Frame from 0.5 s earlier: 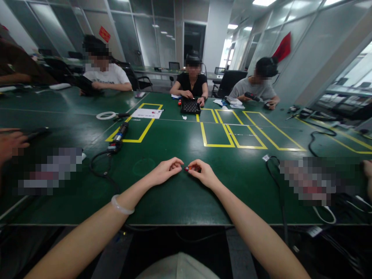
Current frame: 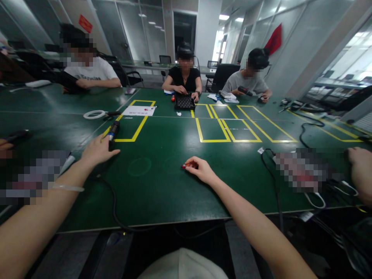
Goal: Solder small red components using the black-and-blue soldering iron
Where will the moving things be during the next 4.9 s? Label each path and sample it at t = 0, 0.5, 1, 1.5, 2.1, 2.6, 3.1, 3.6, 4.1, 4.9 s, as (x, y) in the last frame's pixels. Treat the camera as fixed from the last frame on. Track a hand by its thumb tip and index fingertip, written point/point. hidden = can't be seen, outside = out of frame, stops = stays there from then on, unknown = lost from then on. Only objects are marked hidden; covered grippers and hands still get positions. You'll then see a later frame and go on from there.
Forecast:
black-and-blue corded soldering iron: (113, 131) (133, 138) (153, 146) (182, 153) (184, 151) (183, 150) (168, 144) (118, 133) (115, 133) (112, 136)
small red component: (184, 167) (186, 167) (186, 166) (189, 164) (186, 164) (185, 163) (161, 162) (115, 146) (112, 145) (182, 169)
right hand: (186, 169)/(186, 165) (187, 169)/(186, 166) (187, 168)/(186, 165) (190, 166)/(189, 163) (190, 165)/(189, 164) (191, 164)/(188, 164) (192, 164)/(188, 165) (190, 165)/(187, 166) (189, 165)/(186, 167) (183, 172)/(181, 167)

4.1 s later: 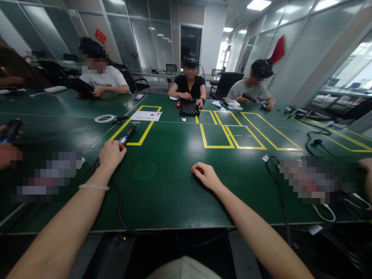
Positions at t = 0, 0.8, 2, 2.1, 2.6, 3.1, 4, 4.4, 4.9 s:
black-and-blue corded soldering iron: (126, 137) (124, 141) (124, 141) (124, 141) (124, 141) (124, 141) (125, 138) (131, 141) (168, 154)
small red component: (121, 148) (187, 174) stops
left hand: (126, 148)/(121, 147) (188, 169)/(192, 162) (187, 167)/(188, 175) (186, 167)/(188, 175) (188, 172)/(188, 174) (187, 172)/(189, 171) (129, 149)/(121, 142) (135, 156)/(129, 144) (170, 172)/(167, 156)
right hand: (195, 170)/(191, 172) (188, 177)/(187, 172) (191, 171)/(190, 173) (191, 171)/(190, 173) (189, 174)/(188, 171) stops

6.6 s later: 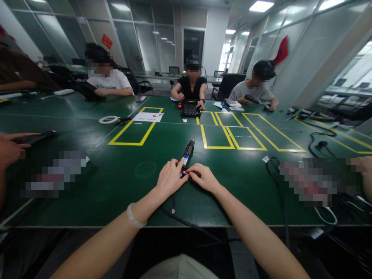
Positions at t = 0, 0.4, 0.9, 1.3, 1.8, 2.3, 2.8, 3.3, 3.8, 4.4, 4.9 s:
black-and-blue corded soldering iron: (187, 157) (186, 157) (186, 158) (179, 155) (140, 143) (126, 139) (123, 141) stops
small red component: (185, 172) (185, 172) (183, 173) (176, 170) (137, 154) (124, 149) (158, 156) (186, 174) (185, 172) stops
left hand: (187, 174)/(185, 159) (187, 174)/(184, 159) (185, 174)/(184, 158) (178, 171)/(176, 156) (142, 154)/(136, 144) (128, 148)/(119, 145) (160, 150)/(160, 152) (185, 172)/(190, 162) (185, 174)/(185, 170) stops

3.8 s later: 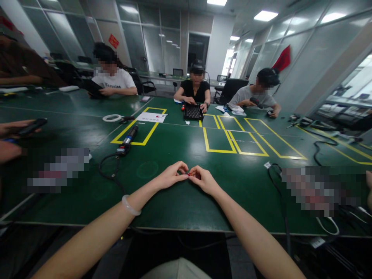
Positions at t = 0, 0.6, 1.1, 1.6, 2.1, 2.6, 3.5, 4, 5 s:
black-and-blue corded soldering iron: (127, 140) (127, 140) (127, 140) (127, 140) (130, 140) (134, 141) (185, 160) (185, 160) (188, 158)
left hand: (189, 177)/(189, 172) (190, 177)/(190, 172) (190, 175)/(190, 173) (162, 151)/(162, 149) (128, 154)/(126, 139) (135, 156)/(135, 144) (189, 183)/(188, 166) (187, 183)/(187, 166) (191, 178)/(187, 160)

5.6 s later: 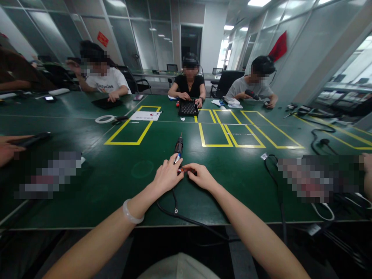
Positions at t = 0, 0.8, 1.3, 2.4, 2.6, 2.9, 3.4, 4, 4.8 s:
black-and-blue corded soldering iron: (178, 152) (124, 139) (117, 139) stops
small red component: (181, 170) (124, 153) (118, 150) (181, 173) stops
left hand: (182, 172)/(183, 160) (132, 154)/(130, 144) (122, 151)/(116, 146) (181, 169)/(185, 161) (181, 168)/(186, 162) (182, 173)/(183, 170) (180, 169)/(181, 172) (179, 170)/(181, 169) (119, 159)/(116, 142)
right hand: (189, 173)/(182, 169) (189, 171)/(185, 172) (188, 172)/(184, 172) (182, 177)/(180, 174) (183, 172)/(182, 173) (184, 170)/(184, 173) (184, 169)/(183, 172) (182, 173)/(183, 170) (183, 174)/(184, 171)

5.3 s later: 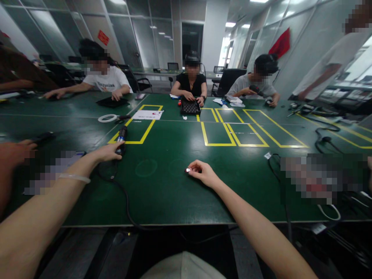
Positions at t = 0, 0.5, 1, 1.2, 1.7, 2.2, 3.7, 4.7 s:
black-and-blue corded soldering iron: (121, 140) (131, 145) (173, 155) (180, 157) (180, 155) (181, 154) (131, 141) (119, 138)
small red component: (188, 170) (187, 170) (189, 169) (189, 170) (188, 169) (186, 169) (128, 154) hidden
left hand: (121, 158)/(123, 142) (133, 162)/(135, 146) (178, 178)/(179, 159) (185, 180)/(186, 161) (187, 173)/(187, 161) (187, 172)/(188, 162) (134, 153)/(133, 147) (124, 149)/(117, 148)

